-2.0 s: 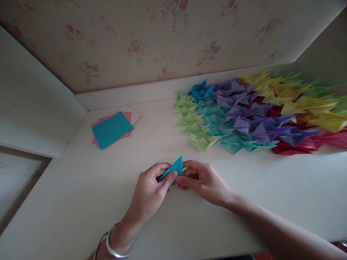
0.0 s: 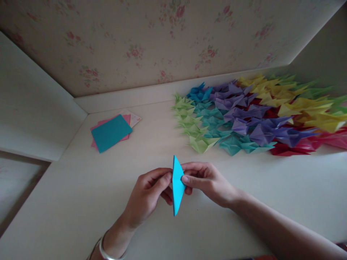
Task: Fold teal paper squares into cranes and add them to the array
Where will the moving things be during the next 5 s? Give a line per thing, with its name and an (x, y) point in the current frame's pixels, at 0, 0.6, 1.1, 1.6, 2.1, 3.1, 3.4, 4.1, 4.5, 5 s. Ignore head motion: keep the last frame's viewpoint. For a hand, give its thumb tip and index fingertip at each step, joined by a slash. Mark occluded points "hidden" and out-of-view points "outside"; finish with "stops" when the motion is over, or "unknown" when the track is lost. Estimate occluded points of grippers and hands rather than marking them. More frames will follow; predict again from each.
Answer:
folded teal origami paper: (177, 185) (177, 188) (177, 192) (182, 191) (183, 180) (180, 171) (181, 171) (182, 175) (181, 179) (188, 179)
left hand: (172, 174)/(180, 174) (171, 175)/(181, 179) (170, 171)/(176, 185) (174, 187)/(175, 168) (173, 178)/(179, 167) (169, 175)/(179, 167) (172, 178)/(180, 170) (171, 181)/(178, 166) (171, 180)/(179, 167) (184, 190)/(187, 167)
right hand: (182, 179)/(172, 173) (181, 181)/(171, 177) (180, 184)/(168, 178) (180, 176)/(174, 178) (182, 163)/(178, 172) (184, 177)/(178, 162) (179, 179)/(176, 165) (185, 182)/(175, 166) (186, 184)/(175, 168) (191, 179)/(181, 167)

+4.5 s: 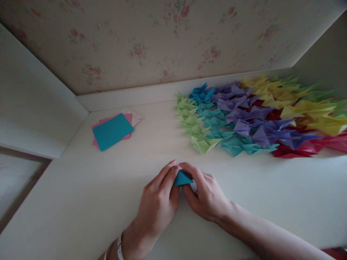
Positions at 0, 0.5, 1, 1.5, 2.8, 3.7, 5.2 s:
folded teal origami paper: (183, 179) (190, 179) (190, 188) (186, 188) (180, 173) (178, 173) (180, 176)
left hand: (173, 180)/(181, 167) (186, 191)/(189, 167) (180, 175)/(184, 170) (181, 177)/(179, 171) (175, 180)/(175, 171) (179, 180)/(177, 166) (172, 176)/(176, 171)
right hand: (187, 184)/(177, 168) (193, 180)/(183, 167) (191, 182)/(181, 181) (192, 182)/(180, 180) (189, 176)/(182, 173) (184, 175)/(178, 168) (188, 176)/(183, 178)

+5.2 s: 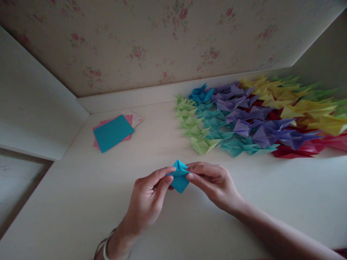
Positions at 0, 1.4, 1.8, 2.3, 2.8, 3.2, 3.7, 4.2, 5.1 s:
folded teal origami paper: (179, 177) (180, 176) (181, 178) (182, 180) (182, 187) (185, 189) (187, 193) (183, 190) (180, 175)
left hand: (172, 177)/(175, 172) (172, 176)/(176, 172) (173, 176)/(177, 168) (177, 180)/(185, 171) (179, 179)/(182, 176) (181, 181)/(182, 193) (183, 180)/(182, 201) (178, 176)/(179, 194) (175, 177)/(174, 190)
right hand: (187, 177)/(183, 179) (185, 173)/(183, 170) (186, 171)/(181, 177) (183, 174)/(179, 179) (182, 174)/(182, 186) (182, 172)/(182, 183) (183, 172)/(186, 186) (181, 178)/(177, 168) (187, 176)/(187, 189)

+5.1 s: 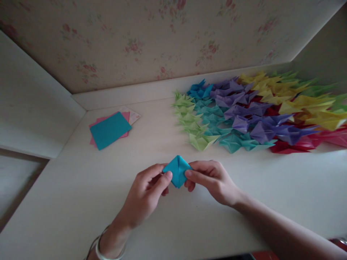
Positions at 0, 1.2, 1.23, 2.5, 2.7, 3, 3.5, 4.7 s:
folded teal origami paper: (178, 171) (180, 180) (180, 180) (179, 183) (178, 188) (178, 189) (179, 184) (177, 171)
left hand: (172, 174)/(171, 186) (174, 172)/(177, 170) (174, 171)/(177, 169) (176, 177)/(177, 187) (179, 181)/(179, 193) (179, 180)/(175, 197) (176, 172)/(183, 188) (167, 170)/(168, 168)
right hand: (184, 172)/(185, 185) (192, 175)/(188, 177) (192, 175)/(187, 178) (180, 174)/(180, 186) (179, 177)/(178, 189) (179, 177)/(180, 192) (182, 167)/(189, 188) (185, 165)/(178, 165)

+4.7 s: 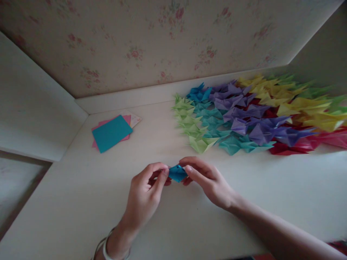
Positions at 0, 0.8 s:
left hand: (168, 172)/(169, 170) (172, 175)/(176, 175)
right hand: (185, 167)/(179, 167) (181, 174)/(177, 176)

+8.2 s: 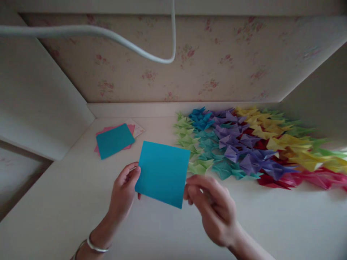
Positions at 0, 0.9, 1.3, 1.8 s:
teal paper square: (163, 173) (169, 178) (169, 180) (167, 194)
left hand: (142, 167)/(141, 165) (145, 188)/(147, 178) (154, 188)/(151, 173) (160, 193)/(163, 180)

